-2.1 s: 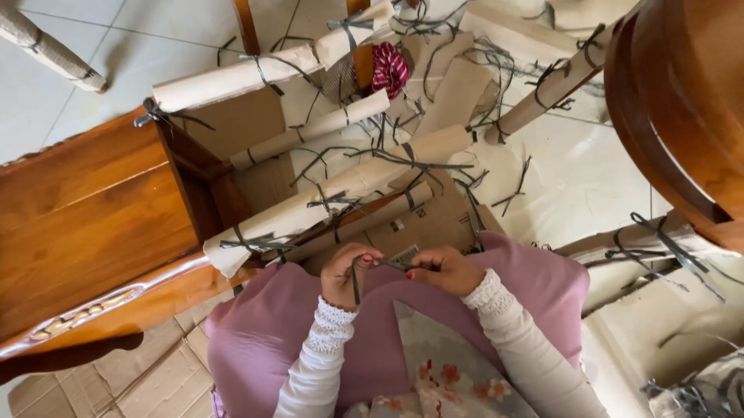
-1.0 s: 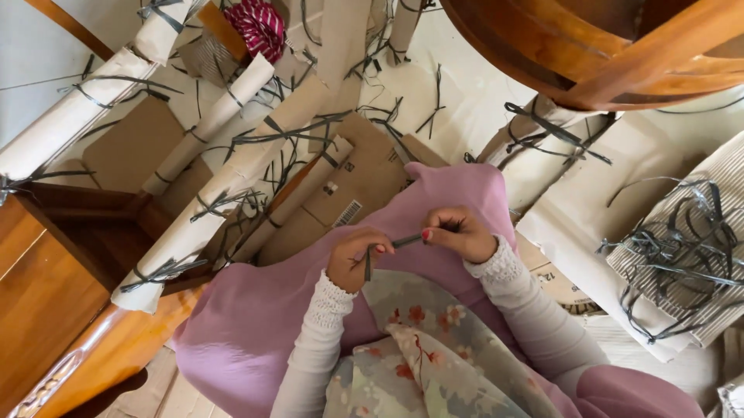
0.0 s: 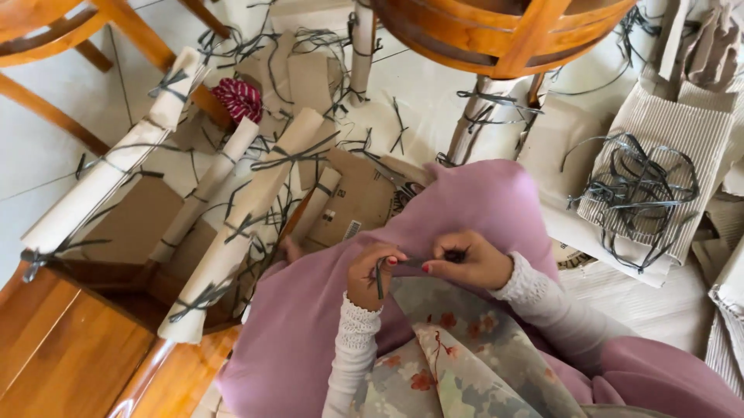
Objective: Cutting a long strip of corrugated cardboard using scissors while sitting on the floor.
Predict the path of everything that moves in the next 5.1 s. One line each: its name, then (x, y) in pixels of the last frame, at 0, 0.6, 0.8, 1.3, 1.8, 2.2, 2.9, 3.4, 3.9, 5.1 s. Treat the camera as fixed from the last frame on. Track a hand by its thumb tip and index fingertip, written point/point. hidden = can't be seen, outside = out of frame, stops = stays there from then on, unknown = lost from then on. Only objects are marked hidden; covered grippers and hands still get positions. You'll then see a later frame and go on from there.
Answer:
short dark plastic tie: (401, 261) (428, 259) (460, 252) (564, 255) (614, 238) (579, 194) hidden hidden hidden hidden
tangled bundle of dark plastic ties: (637, 192) (637, 192) (637, 192) (637, 192) (637, 192) (637, 192) (643, 198) (656, 192) (563, 211) (471, 239)
large corrugated cardboard sheet: (657, 168) (657, 168) (657, 168) (657, 168) (657, 168) (657, 168) (656, 182) (679, 177) (623, 188) (538, 189)
left hand: (395, 256)/(406, 259) (420, 244)/(431, 246) (459, 239)/(468, 242) (595, 241)/(595, 248) (623, 236)/(624, 237) (604, 212)/(607, 213) (585, 200)/(593, 196) (618, 198)/(602, 165) (567, 165)/(546, 128) (475, 266)/(430, 226)
right hand: (426, 269)/(444, 273) (445, 298)/(467, 296) (473, 287)/(491, 291) (547, 275)/(554, 278) (638, 236)/(640, 260) (592, 205)/(597, 217) (595, 214)/(605, 201) (595, 220)/(602, 202) (525, 270)/(518, 256) (479, 251)/(476, 236)

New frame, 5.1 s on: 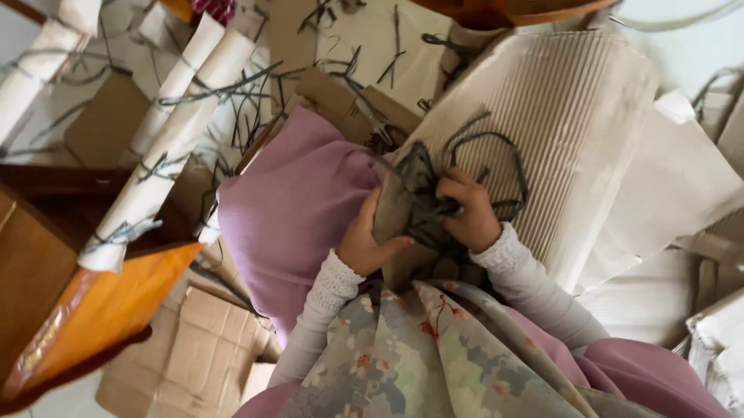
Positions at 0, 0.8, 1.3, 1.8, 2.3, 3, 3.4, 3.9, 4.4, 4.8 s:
tangled bundle of dark plastic ties: (439, 197) (426, 204) (401, 242) (371, 308) (392, 315) (363, 252) (365, 248) (365, 250) (360, 239) (381, 214)
large corrugated cardboard sheet: (529, 157) (481, 199) (467, 204) (383, 266) (361, 277) (413, 235) (415, 226) (364, 243) (239, 235) (147, 257)
left hand: (413, 237)/(380, 183) (390, 227)/(396, 194) (384, 261)/(377, 222) (316, 313)/(294, 278) (261, 314)/(229, 276) (278, 279)/(270, 245) (282, 271)/(279, 240) (237, 303)/(220, 277) (197, 310)/(169, 294) (180, 304)/(153, 287)
right hand: (442, 214)/(440, 198) (407, 206)/(424, 187) (403, 238)/(404, 238) (382, 301)/(374, 302) (404, 301)/(398, 298) (374, 249)/(361, 239) (377, 248)/(365, 235) (380, 248)/(365, 236) (378, 237)/(366, 227) (394, 207)/(388, 193)

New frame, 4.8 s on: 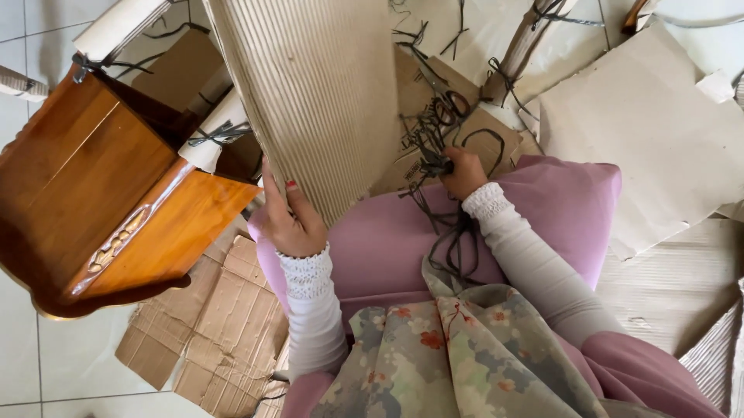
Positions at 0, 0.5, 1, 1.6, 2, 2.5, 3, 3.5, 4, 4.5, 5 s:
tangled bundle of dark plastic ties: (437, 172) (423, 182) stops
large corrugated cardboard sheet: (316, 87) (313, 71) (308, 55) (326, 43) (321, 48) (362, 28) (349, 42) (326, 56) (326, 79) (338, 83) (351, 86)
black-handled scissors: (439, 88) (439, 88) (439, 97) (438, 114) (458, 161) (429, 207) (408, 215) (406, 201) (405, 189) (413, 179) (415, 166)
left hand: (286, 190)/(270, 162) (293, 166)/(273, 151) (299, 160)/(278, 147) (308, 170)/(296, 156) (304, 173)/(287, 156) (322, 118)/(307, 102) (320, 117)/(304, 104) (306, 114)/(287, 101) (303, 111)/(279, 97) (306, 116)/(282, 99) (318, 114)/(297, 98)
right hand: (445, 171)/(442, 157) (458, 123)/(473, 106) (441, 122)/(448, 112) (436, 128)/(446, 129) (435, 151)/(447, 155) (457, 226)/(444, 229) (422, 229)/(424, 243) (422, 213)/(413, 241) (428, 208)/(405, 218) (430, 196)/(411, 205) (430, 185)/(412, 192)

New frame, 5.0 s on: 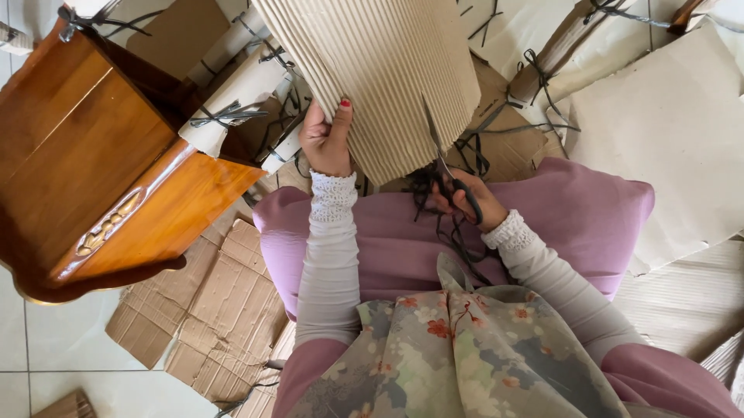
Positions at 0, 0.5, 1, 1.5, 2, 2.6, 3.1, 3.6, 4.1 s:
large corrugated cardboard sheet: (381, 70) (409, 75) (415, 73) (422, 78) (427, 82) (414, 82) (416, 74) (416, 76) (411, 68)
black-handled scissors: (443, 166) (444, 161) (451, 158) (454, 167) (449, 160) (442, 155) (438, 156) (440, 143) (440, 130)
left hand: (342, 99)/(319, 78) (371, 110)/(356, 84) (379, 111)/(362, 85) (366, 103)/(351, 76) (369, 110)/(362, 90) (356, 110)/(349, 91) (357, 114)/(350, 95) (363, 125)/(357, 106) (367, 127)/(367, 111)
right hand: (458, 188)/(435, 191) (457, 183)/(431, 188) (452, 180)/(442, 196) (448, 185)/(454, 197) (454, 178)/(439, 185) (453, 170)/(435, 177) (451, 179)/(441, 192) (441, 158)/(430, 174) (441, 148)/(440, 162)

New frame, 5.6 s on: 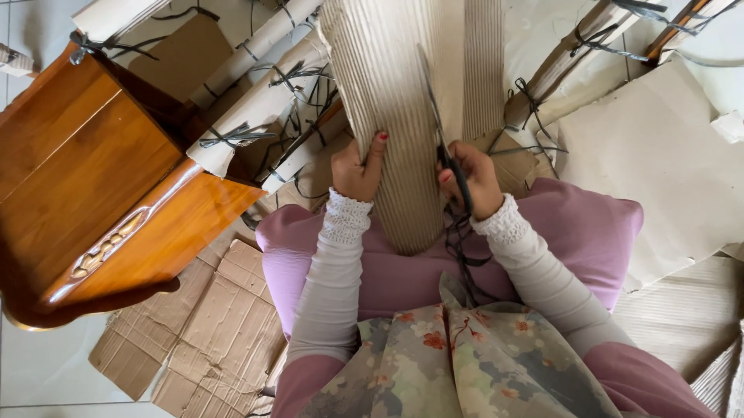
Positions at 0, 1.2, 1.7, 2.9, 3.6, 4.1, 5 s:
large corrugated cardboard sheet: (428, 87) (445, 69) (460, 50) (467, 40) (417, 73) (417, 73) (389, 67)
black-handled scissors: (443, 142) (435, 124) (447, 137) (448, 87) (503, 102) (448, 154) (465, 169)
long corrugated cardboard strip: hidden (389, 121) (393, 128) (408, 133) (316, 106) (311, 141) (292, 154)
left hand: (384, 134)/(378, 156) (385, 138)/(383, 155) (380, 148)/(384, 150) (397, 154)/(396, 148) (323, 132)/(324, 132) (331, 131)/(286, 123) (355, 106)/(335, 89)
right hand: (438, 169)/(441, 172) (444, 132)/(443, 155) (448, 142)/(418, 135) (445, 99)/(457, 126) (484, 128)/(493, 118) (452, 174)/(461, 157) (487, 182)/(456, 206)

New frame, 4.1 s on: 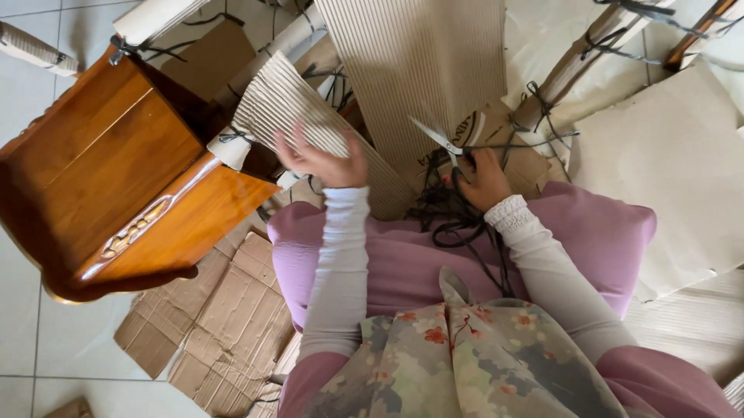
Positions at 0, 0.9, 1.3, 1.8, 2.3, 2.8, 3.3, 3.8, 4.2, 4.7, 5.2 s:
large corrugated cardboard sheet: (418, 75) (394, 66) (372, 66) (373, 84) (392, 96) (390, 100) (388, 102) (392, 98) (403, 104) (415, 103) (412, 104)
black-handled scissors: (453, 153) (466, 167) (454, 197) (457, 189) (450, 180) (454, 181) (444, 181) (443, 181) (450, 178) stops
long corrugated cardboard strip: (320, 137) (302, 150) stops
left hand: (337, 128)/(293, 118) (363, 105)/(343, 88) (337, 87)/(311, 66) (331, 97)/(300, 80) (339, 104)/(309, 90) (337, 105)/(309, 87) (336, 107)/(308, 92) (337, 104)/(308, 89) (359, 105)/(338, 83) (387, 117)/(370, 88) (383, 116)/(364, 89)
right hand: (457, 174)/(467, 157) (486, 180)/(458, 204) (470, 209)/(455, 223) (480, 208)/(454, 218) (472, 207)/(436, 206) (474, 203)/(437, 181) (466, 207)/(441, 215) (455, 205)/(443, 211) (452, 195)/(449, 207) (459, 193)/(437, 202) (453, 195)/(443, 203)

